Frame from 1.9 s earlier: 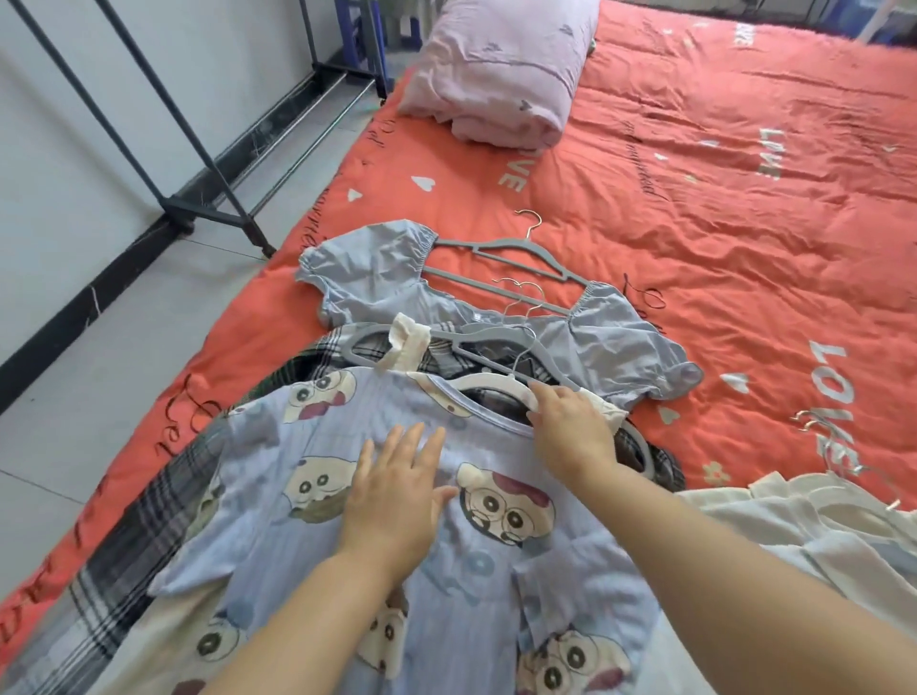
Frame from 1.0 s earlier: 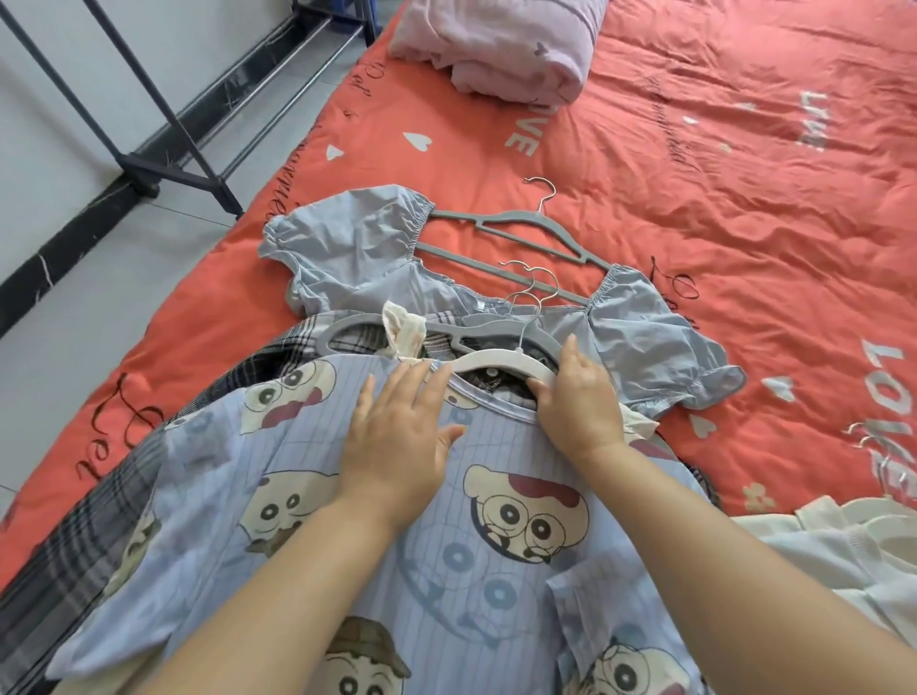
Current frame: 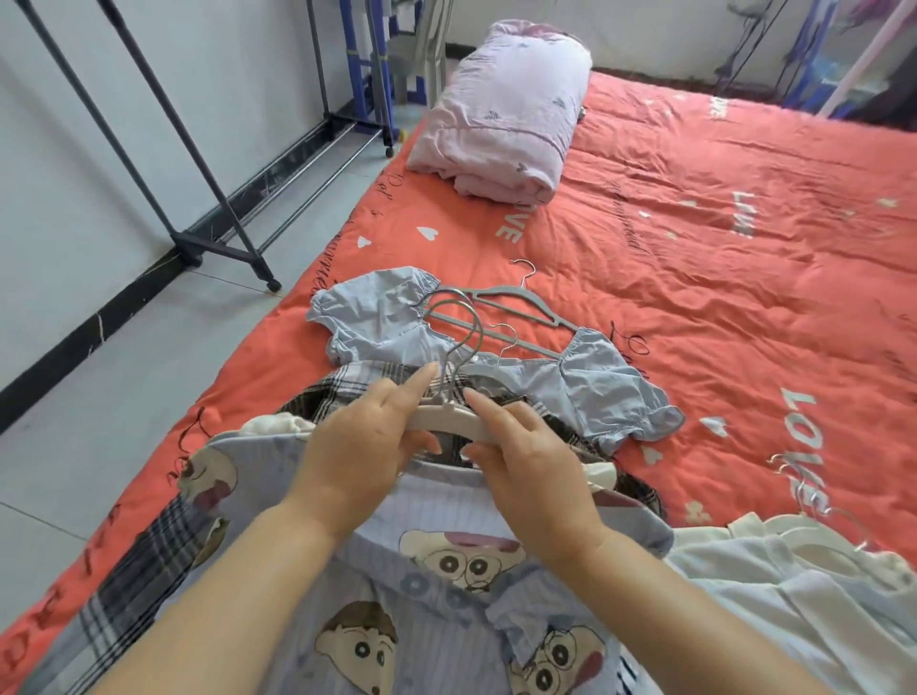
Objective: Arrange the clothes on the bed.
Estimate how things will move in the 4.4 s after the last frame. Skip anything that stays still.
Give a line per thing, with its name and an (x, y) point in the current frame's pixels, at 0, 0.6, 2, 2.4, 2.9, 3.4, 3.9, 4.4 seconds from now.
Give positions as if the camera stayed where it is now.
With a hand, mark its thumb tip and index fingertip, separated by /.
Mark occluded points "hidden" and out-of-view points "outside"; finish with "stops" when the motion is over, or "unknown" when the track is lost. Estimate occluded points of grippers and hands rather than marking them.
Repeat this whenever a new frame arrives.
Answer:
blue cartoon-print nightshirt on hanger: (430, 602) (409, 549) hidden hidden hidden hidden hidden hidden
gray plaid shirt on hanger: (129, 588) (386, 413) (249, 258) hidden hidden hidden hidden outside
cream sleeveless dress on hanger: (275, 427) (292, 445) hidden hidden hidden hidden hidden hidden
left hand: (433, 432)/(433, 362) (409, 421)/(409, 386) unknown
right hand: (468, 444)/(464, 390) (509, 380)/(517, 361) unknown

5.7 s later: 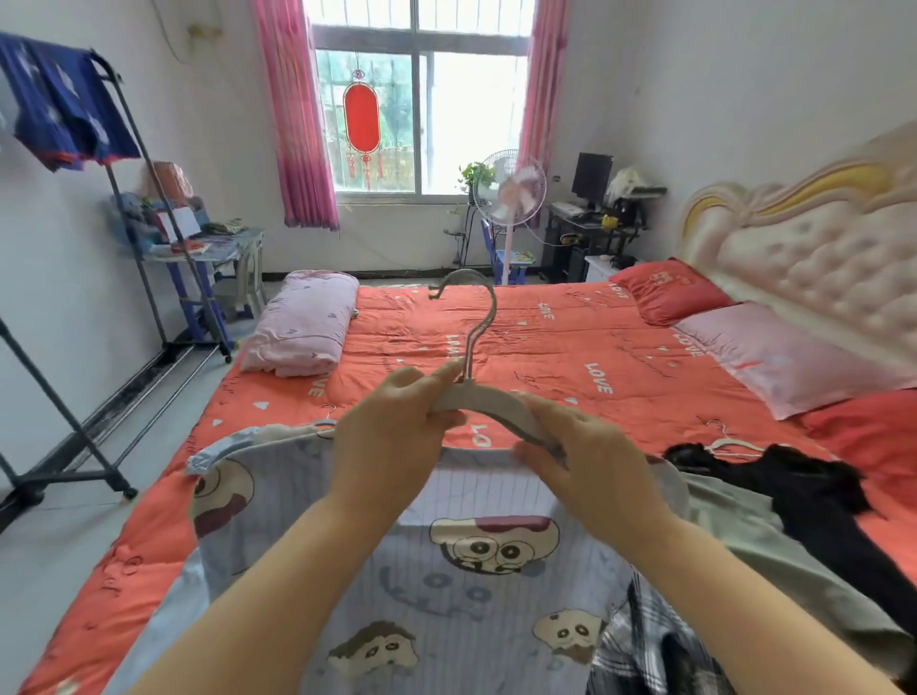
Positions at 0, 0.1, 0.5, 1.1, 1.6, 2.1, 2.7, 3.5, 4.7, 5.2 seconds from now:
blue cartoon-print nightshirt on hanger: (444, 588) (452, 617) outside (574, 602) (525, 556) (505, 604) (432, 580) stops
left hand: (464, 403)/(467, 349) (466, 428)/(467, 353) unknown
right hand: (510, 446)/(505, 390) (528, 476)/(514, 415) (911, 495)/(830, 366) (652, 396)/(637, 353) (543, 408)/(533, 398) (510, 462)/(512, 447) (509, 477)/(509, 476) (645, 524)/(633, 491) outside outside

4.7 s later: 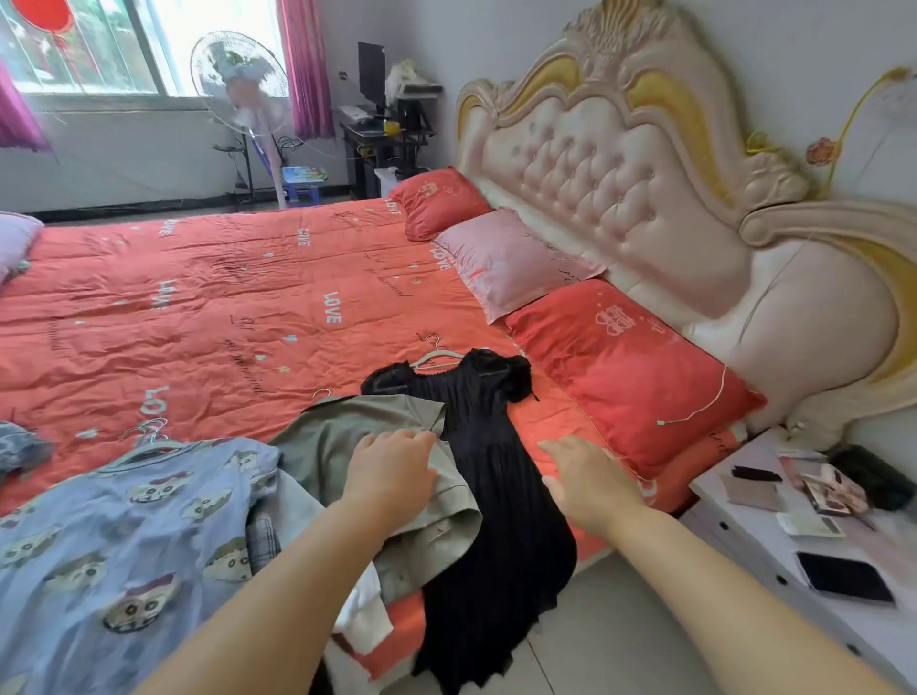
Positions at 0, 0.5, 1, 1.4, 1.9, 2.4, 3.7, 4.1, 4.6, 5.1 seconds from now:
black lace-sleeved dress on hanger: (502, 509) (502, 509) (502, 509) (473, 420) (472, 413) (483, 355) outside hidden hidden hidden
left hand: (437, 452)/(437, 417) (442, 380)/(437, 363) (445, 415)/(425, 395) (427, 395)/(411, 395) (427, 389)/(405, 379) (426, 307)/(395, 292) unknown
right hand: (541, 468)/(535, 431) (515, 375)/(510, 358) (465, 355)/(459, 345) (447, 356)/(443, 347) (461, 336)/(464, 331) (501, 259)/(507, 262) (327, 166)/(307, 92) unknown

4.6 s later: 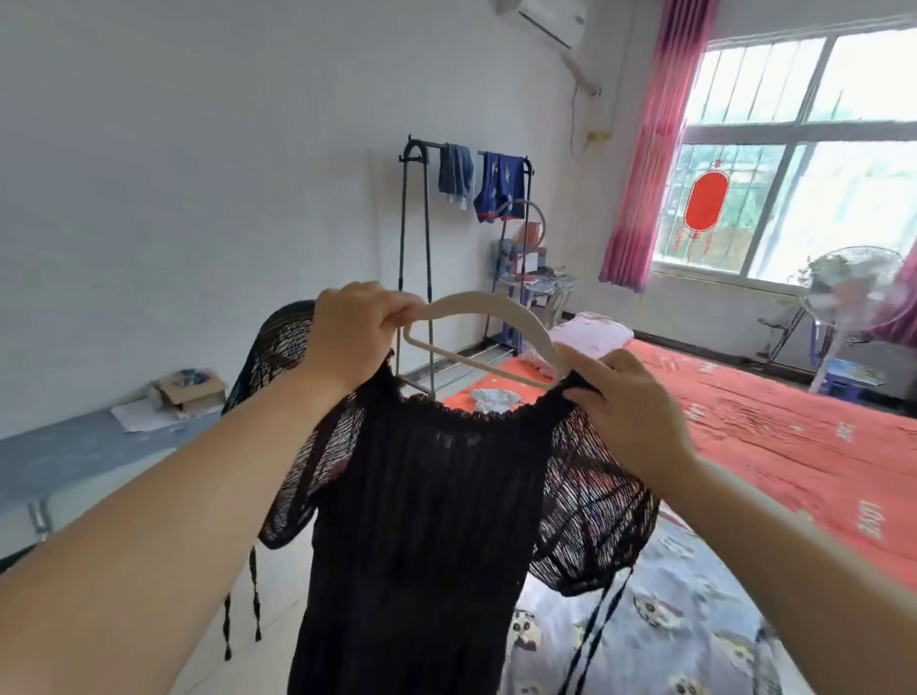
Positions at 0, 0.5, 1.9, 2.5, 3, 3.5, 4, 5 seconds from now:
black lace-sleeved dress on hanger: (430, 552) (414, 396) (478, 366) (484, 384) (493, 428) (472, 468) stops
left hand: (415, 304)/(424, 302) (412, 271)/(417, 270) (477, 327)/(482, 323) (465, 358)/(469, 343) (480, 415)/(482, 400) (484, 445)/(486, 428) (487, 420)/(491, 410) (498, 399)/(514, 389)
right hand: (566, 384)/(555, 339) (497, 324)/(492, 295) (534, 348)/(534, 337) (537, 357)/(538, 351) (540, 400)/(542, 398) (503, 445)/(511, 437) (501, 437)/(508, 436) (520, 431)/(535, 431)

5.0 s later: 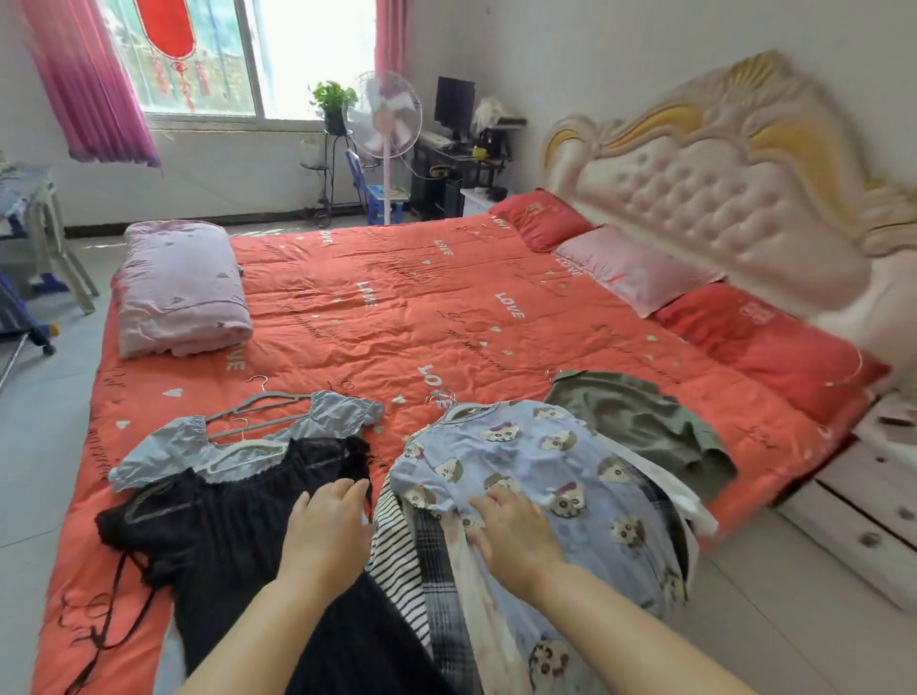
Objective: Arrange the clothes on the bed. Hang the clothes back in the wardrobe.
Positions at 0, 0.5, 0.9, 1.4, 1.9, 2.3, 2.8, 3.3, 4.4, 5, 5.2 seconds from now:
blue cartoon-print nightshirt on hanger: (552, 516) (552, 516) (552, 516) (552, 516) (552, 516) (492, 542) (493, 525) (507, 472) hidden hidden hidden
left hand: (374, 505)/(367, 461) (494, 503)/(479, 461) (582, 493)/(560, 459) (537, 460)/(516, 431) (470, 437)/(450, 417) (449, 451)/(427, 431) (451, 438)/(429, 419) (502, 363)/(485, 335) unknown
right hand: (468, 519)/(467, 492) (606, 526)/(591, 494) (681, 512)/(662, 487) (610, 455)/(596, 442) (525, 416)/(511, 401) (478, 401)/(472, 395) (478, 389)/(480, 385) (528, 336)/(526, 328) unknown

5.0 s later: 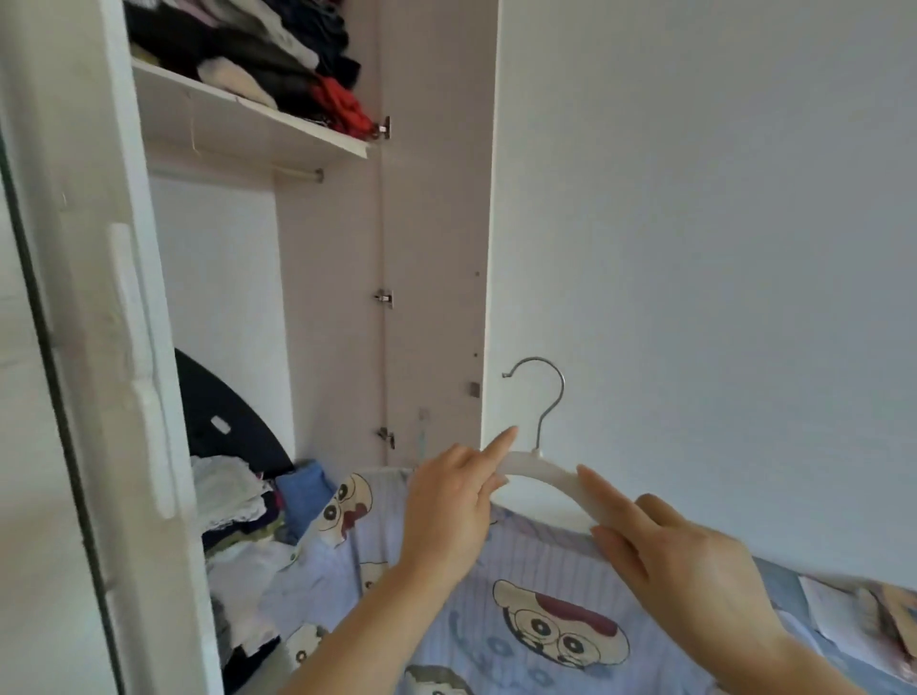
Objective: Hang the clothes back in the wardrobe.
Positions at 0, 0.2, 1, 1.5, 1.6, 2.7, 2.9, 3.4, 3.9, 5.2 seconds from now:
blue cartoon-print nightshirt on hanger: (502, 631) (463, 545) (356, 383) (340, 319) (337, 308) (320, 271) (324, 277) (329, 303) (329, 303) hidden
left hand: (498, 486)/(514, 429) (447, 419)/(457, 374) (338, 299)/(342, 280) (293, 277)/(288, 256) (286, 275)/(283, 256) (287, 255)/(282, 238) (289, 259)/(283, 242) (325, 307)/(319, 290) (428, 384)/(431, 364) unknown
right hand: (604, 529)/(589, 472) (519, 435)/(518, 410) (394, 336)/(384, 309) (352, 253)/(341, 237) (345, 242)/(337, 228) (332, 214)/(329, 206) (331, 222)/(329, 213) (347, 309)/(347, 302) (450, 389)/(454, 377) unknown

